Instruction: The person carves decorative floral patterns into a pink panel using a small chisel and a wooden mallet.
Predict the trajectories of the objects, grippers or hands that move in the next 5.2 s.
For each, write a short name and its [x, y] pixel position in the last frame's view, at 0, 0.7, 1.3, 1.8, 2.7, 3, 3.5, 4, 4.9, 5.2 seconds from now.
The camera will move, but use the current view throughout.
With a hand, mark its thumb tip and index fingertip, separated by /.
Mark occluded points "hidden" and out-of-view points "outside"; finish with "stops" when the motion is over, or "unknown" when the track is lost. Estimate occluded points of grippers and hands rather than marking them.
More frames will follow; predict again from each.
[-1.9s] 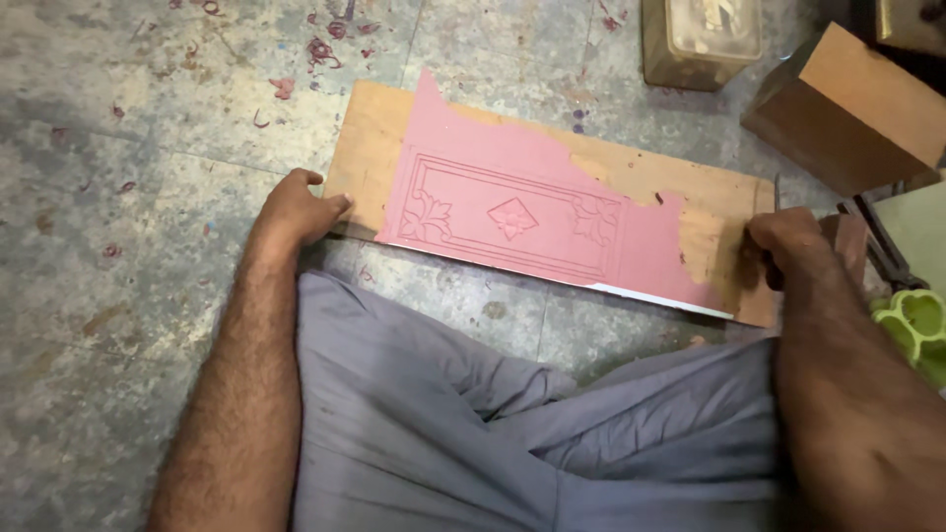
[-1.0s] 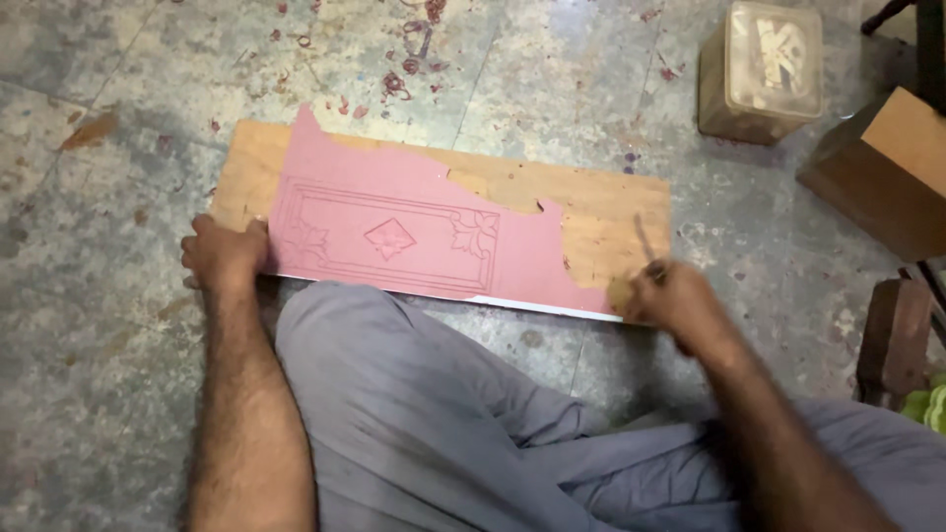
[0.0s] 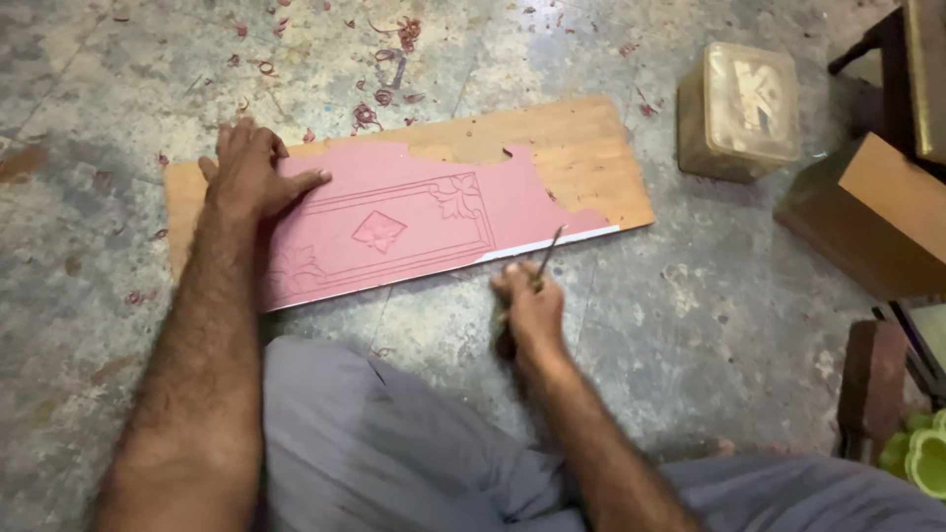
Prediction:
pink carved panel: [387, 222] [502, 199] [527, 210] [522, 213] [530, 206] [549, 192] [558, 181] [553, 168] stops
long wooden board: [186, 222] [430, 333] [474, 360] [477, 368] [467, 353] [419, 308] [429, 292] [456, 283] stops
small dark-handled chisel: [534, 284] [586, 223] [592, 298] [592, 358] [571, 306] [570, 316] [591, 310] [617, 307] [582, 307] [582, 306]
left hand: [323, 182]/[281, 158] [428, 228]/[385, 203] [433, 301]/[401, 266] [458, 269]/[412, 220] [481, 227]/[457, 179] [501, 334]/[526, 286] [509, 369]/[520, 275] [579, 335]/[570, 295] [561, 283]/[565, 305] [562, 283]/[564, 304]
right hand: [518, 265]/[511, 267] [564, 206]/[560, 210] [565, 302]/[560, 310] [581, 372]/[586, 354] [556, 311]/[556, 294] [556, 321]/[558, 307] [576, 312]/[583, 292] [607, 317]/[609, 297] [583, 316]/[581, 298] [581, 312]/[579, 294]

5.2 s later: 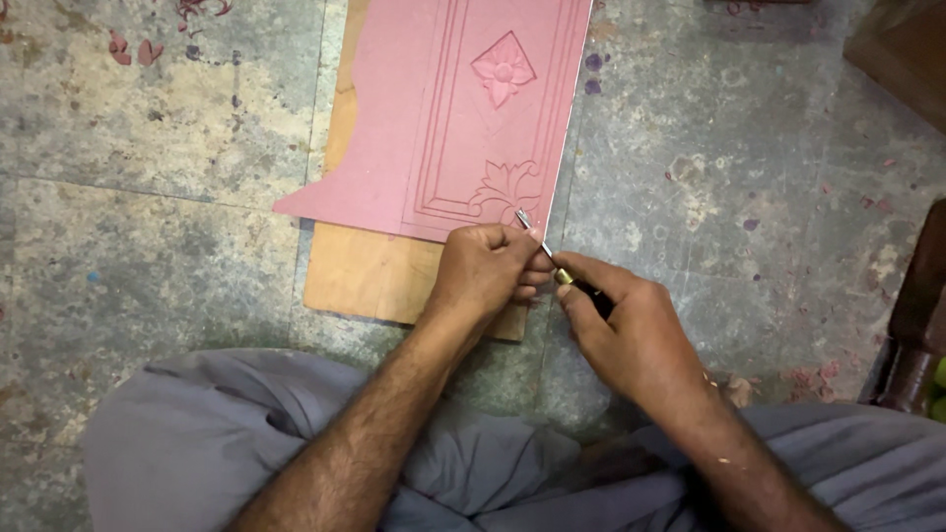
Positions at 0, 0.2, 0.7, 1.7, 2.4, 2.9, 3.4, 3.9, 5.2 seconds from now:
small dark-handled chisel: [565, 276] [562, 278] [564, 273] [569, 250] [544, 284] [540, 285] [529, 285] [603, 248] [580, 256]
left hand: [537, 230]/[543, 259] [537, 230]/[542, 259] [537, 230]/[542, 258] [534, 225]/[538, 242] [525, 240]/[531, 261] [522, 243]/[527, 263] [515, 238]/[520, 260] [531, 224]/[544, 244] [543, 227]/[561, 249]
right hand: [564, 291]/[561, 254] [566, 289]/[561, 256] [562, 286]/[553, 256] [581, 270]/[565, 239] [546, 298]/[536, 252] [541, 297]/[531, 261] [526, 286]/[520, 252] [594, 263]/[584, 225] [581, 271]/[559, 239]

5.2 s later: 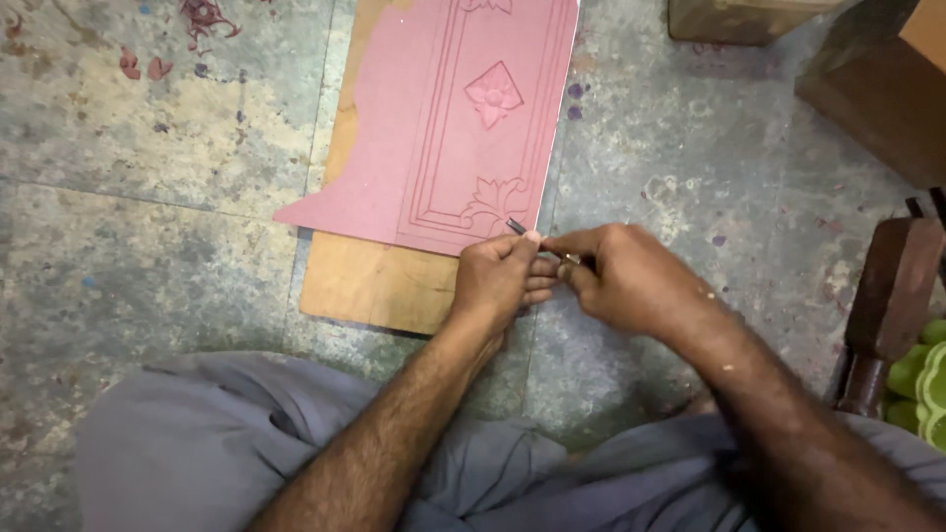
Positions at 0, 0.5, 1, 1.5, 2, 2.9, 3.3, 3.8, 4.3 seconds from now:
small dark-handled chisel: [571, 259] [570, 256] [572, 230] [578, 197] [595, 306] [569, 280] [567, 280] [574, 282] [574, 281]
left hand: [534, 232]/[550, 253] [532, 226]/[548, 248] [533, 228]/[547, 239] [503, 261]/[495, 216] [548, 272]/[552, 293] [538, 251]/[549, 279] stops
right hand: [571, 272]/[550, 243] [571, 265]/[547, 239] [580, 254]/[548, 227] [574, 217]/[564, 183] [583, 312]/[577, 273] [565, 292]/[545, 253] [562, 289]/[546, 255] stops

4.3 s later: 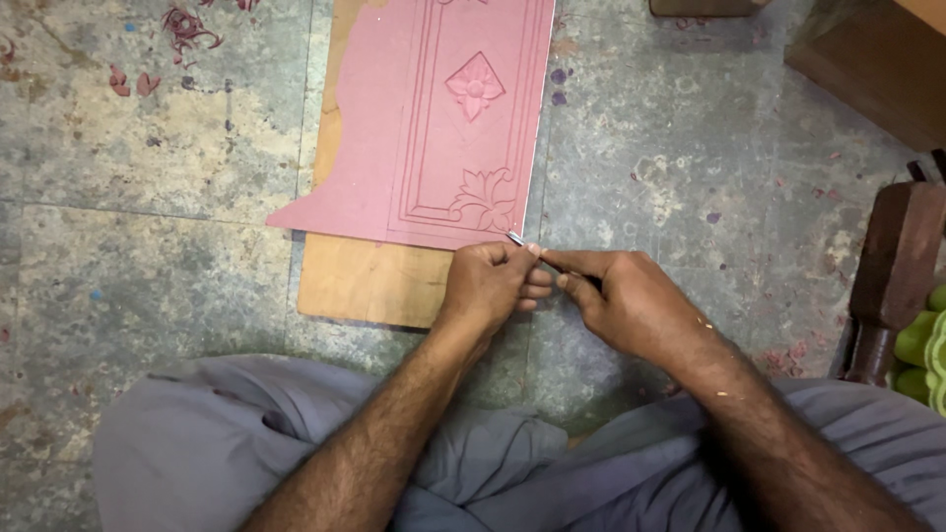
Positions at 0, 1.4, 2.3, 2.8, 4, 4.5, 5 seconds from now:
small dark-handled chisel: [568, 272] [564, 262] [561, 266] [546, 275] [562, 273] [541, 280] [548, 275]
left hand: [533, 245]/[542, 270] [465, 220]/[438, 187] [530, 247]/[419, 163] [512, 249]/[427, 158] [533, 254]/[433, 148] [518, 256]/[440, 148] [518, 277]/[445, 154]
right hand: [562, 283]/[545, 251] [565, 276]/[552, 247] [561, 278]/[538, 250] [541, 290]/[526, 256] [561, 287]/[539, 254] [537, 298]/[525, 265] [548, 280]/[547, 246]

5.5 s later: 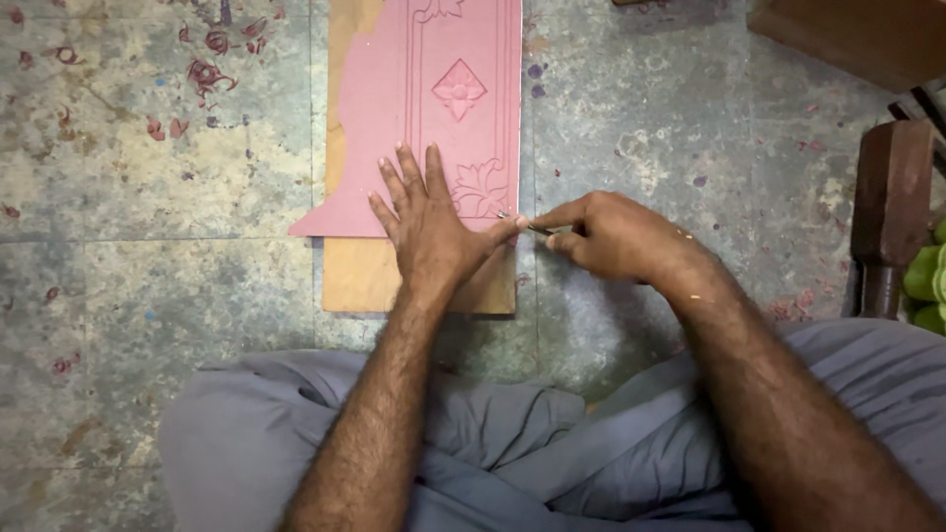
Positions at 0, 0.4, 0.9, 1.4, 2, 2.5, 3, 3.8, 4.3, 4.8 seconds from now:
small dark-handled chisel: [551, 232] [550, 239] [532, 249] [572, 232] [550, 251] [560, 245] [556, 248] [537, 261] [548, 254] [529, 264]
left hand: [524, 228]/[423, 146] [524, 229]/[423, 145] [507, 231]/[429, 142] [460, 194]/[437, 172] [528, 227]/[524, 248] [530, 226]/[526, 246] [528, 226]/[523, 245] [514, 226]/[514, 239] stops
right hand: [553, 248]/[532, 224] [547, 251]/[525, 226] [524, 262]/[514, 236] [563, 246]/[575, 200] [559, 258]/[551, 238] [571, 250]/[557, 236] [567, 253]/[553, 241] [542, 268]/[541, 251] [557, 258]/[545, 247] [533, 273]/[524, 257]

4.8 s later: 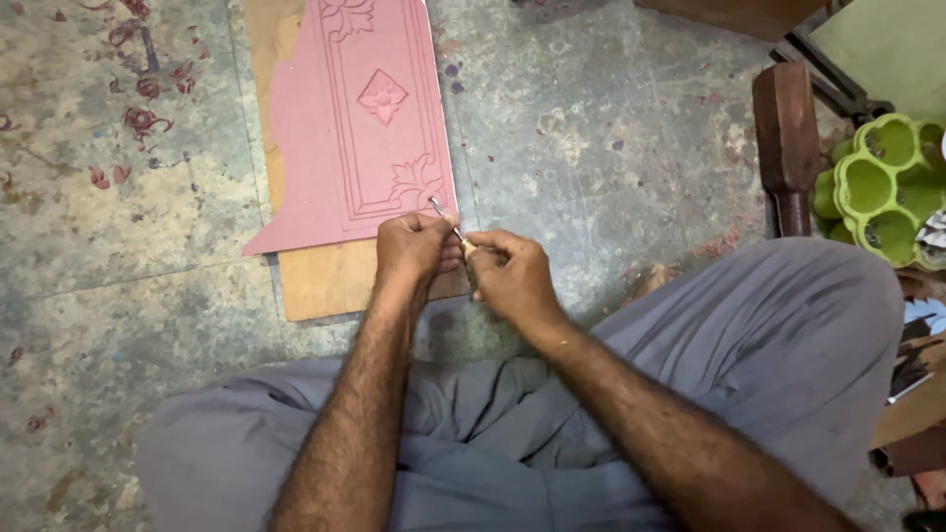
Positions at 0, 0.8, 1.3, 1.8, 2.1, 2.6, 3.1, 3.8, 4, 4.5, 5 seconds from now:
small dark-handled chisel: [469, 247] [463, 240] [467, 234] [508, 220] [479, 234] [476, 241] [471, 242] [473, 233] [471, 234] [520, 178] [492, 223]
left hand: [452, 217]/[452, 230] [450, 212]/[458, 222] [449, 209]/[457, 223] [395, 197]/[409, 202] [455, 218]/[468, 239] [459, 218]/[465, 239] [450, 214]/[457, 233] [450, 211]/[458, 228] [447, 210]/[455, 225] [444, 215]/[430, 185] [468, 211]/[482, 226]
right hand: [473, 253]/[464, 241] [490, 240]/[493, 232] [502, 211]/[493, 230] [509, 237]/[513, 215] [488, 247]/[488, 225] [482, 251]/[481, 236] [478, 249]/[479, 235] [478, 242]/[477, 231] [474, 240]/[475, 228] [534, 190]/[530, 172] [507, 232]/[501, 211]

